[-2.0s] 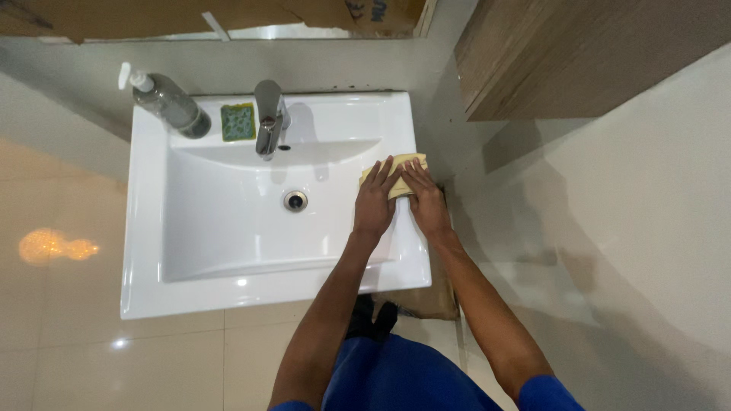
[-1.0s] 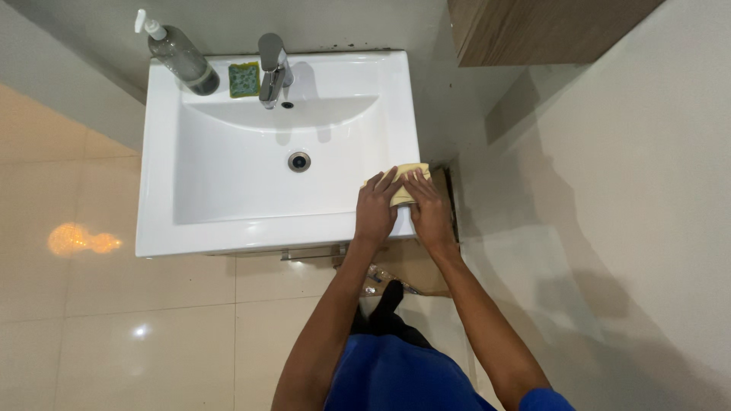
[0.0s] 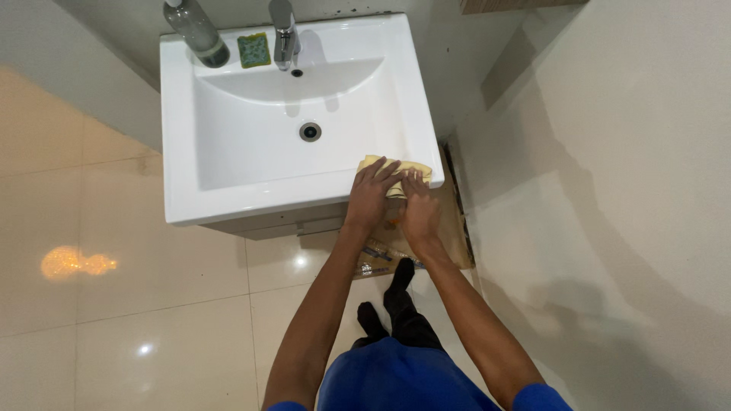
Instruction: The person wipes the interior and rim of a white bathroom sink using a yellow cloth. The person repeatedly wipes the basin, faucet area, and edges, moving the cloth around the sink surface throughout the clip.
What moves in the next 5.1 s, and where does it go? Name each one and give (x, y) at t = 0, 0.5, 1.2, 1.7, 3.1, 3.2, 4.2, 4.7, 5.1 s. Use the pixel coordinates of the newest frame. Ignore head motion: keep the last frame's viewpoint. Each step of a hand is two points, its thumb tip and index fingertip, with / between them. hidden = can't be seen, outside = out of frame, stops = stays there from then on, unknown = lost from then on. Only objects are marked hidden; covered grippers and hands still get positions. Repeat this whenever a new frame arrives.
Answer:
yellow cloth: (394, 175) (367, 183) (369, 189) (372, 191) (254, 204) (234, 209) (227, 217) (284, 219) (332, 208)
left hand: (387, 195)/(403, 172) (361, 208)/(373, 179) (371, 206)/(373, 180) (367, 211)/(375, 180) (245, 225)/(249, 193) (228, 230)/(228, 199) (231, 232)/(219, 212) (286, 236)/(276, 216) (335, 226)/(325, 205)
right hand: (409, 203)/(405, 174) (380, 211)/(375, 182) (383, 210)/(375, 181) (392, 215)/(377, 186) (273, 228)/(251, 197) (257, 231)/(232, 203) (263, 215)/(224, 203) (314, 221)/(278, 210) (355, 212)/(326, 197)

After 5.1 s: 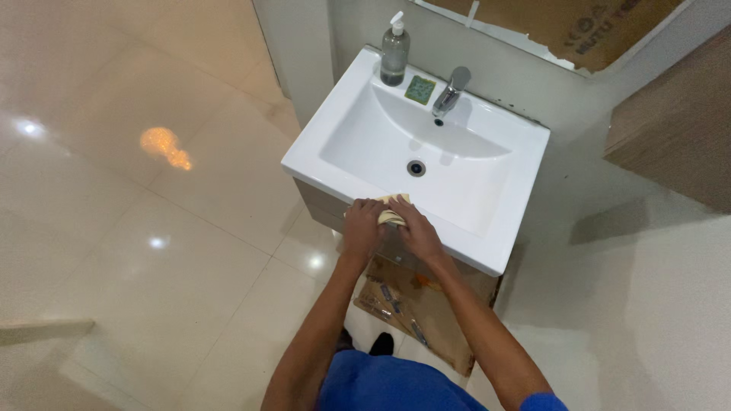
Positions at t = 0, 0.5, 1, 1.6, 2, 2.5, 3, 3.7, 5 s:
yellow cloth: (389, 211) (396, 212) (353, 170) (299, 140) (303, 124) (306, 133) (312, 129) (334, 73) (335, 74)
left hand: (382, 225)/(386, 205) (390, 214)/(392, 207) (343, 166)/(349, 155) (287, 153)/(300, 130) (291, 134)/(303, 111) (296, 124)/(296, 116) (297, 115)/(294, 94) (321, 64)/(316, 43) (334, 80)/(339, 59)
right hand: (403, 227)/(391, 201) (407, 222)/(404, 200) (357, 186)/(357, 166) (311, 163)/(308, 134) (314, 148)/(311, 118) (314, 150)/(315, 133) (326, 144)/(335, 121) (344, 98)/(354, 74) (346, 101)/(340, 64)

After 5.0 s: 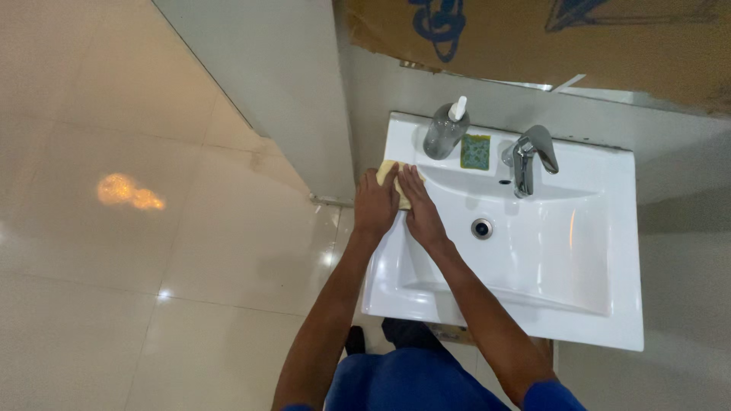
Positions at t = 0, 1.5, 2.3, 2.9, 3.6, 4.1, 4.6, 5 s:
yellow cloth: (395, 183) (396, 266) (400, 213) (404, 197) (400, 275) (388, 304) (384, 318) (406, 335)
left hand: (396, 189)/(395, 163) (389, 276)/(391, 250) (403, 219)/(410, 200) (407, 190)/(406, 174) (397, 265)/(395, 259) (382, 292)/(383, 288) (375, 305)/(373, 306) (393, 320)/(391, 322)
right hand: (417, 210)/(400, 171) (392, 296)/(396, 261) (398, 238)/(415, 207) (419, 219)/(413, 185) (409, 282)/(405, 265) (397, 307)/(392, 294) (391, 320)/(385, 310) (415, 342)/(406, 330)

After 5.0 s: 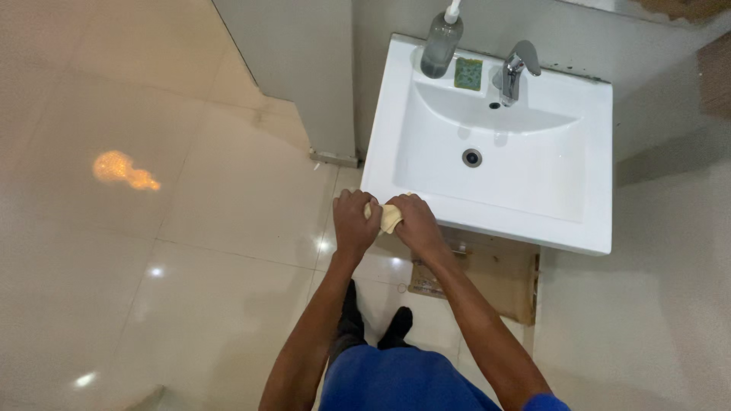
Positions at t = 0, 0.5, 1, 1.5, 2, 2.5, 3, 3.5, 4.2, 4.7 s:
yellow cloth: (387, 217) (415, 206) (427, 207) (384, 167) (383, 187) (390, 208) (431, 221) (488, 218) (461, 215) (403, 187)
left hand: (375, 202)/(374, 206) (381, 201)/(394, 190) (417, 202)/(403, 190) (379, 162)/(384, 159) (380, 187)/(387, 177) (388, 214)/(386, 191) (438, 236)/(427, 211) (490, 237)/(477, 213) (462, 219)/(465, 216) (400, 180)/(410, 187)
right hand: (395, 223)/(387, 213) (430, 217)/(423, 200) (436, 207)/(429, 204) (387, 199)/(403, 170) (399, 187)/(397, 173) (397, 206)/(395, 189) (439, 214)/(438, 197) (501, 240)/(506, 220) (479, 218)/(460, 216) (421, 212)/(411, 228)

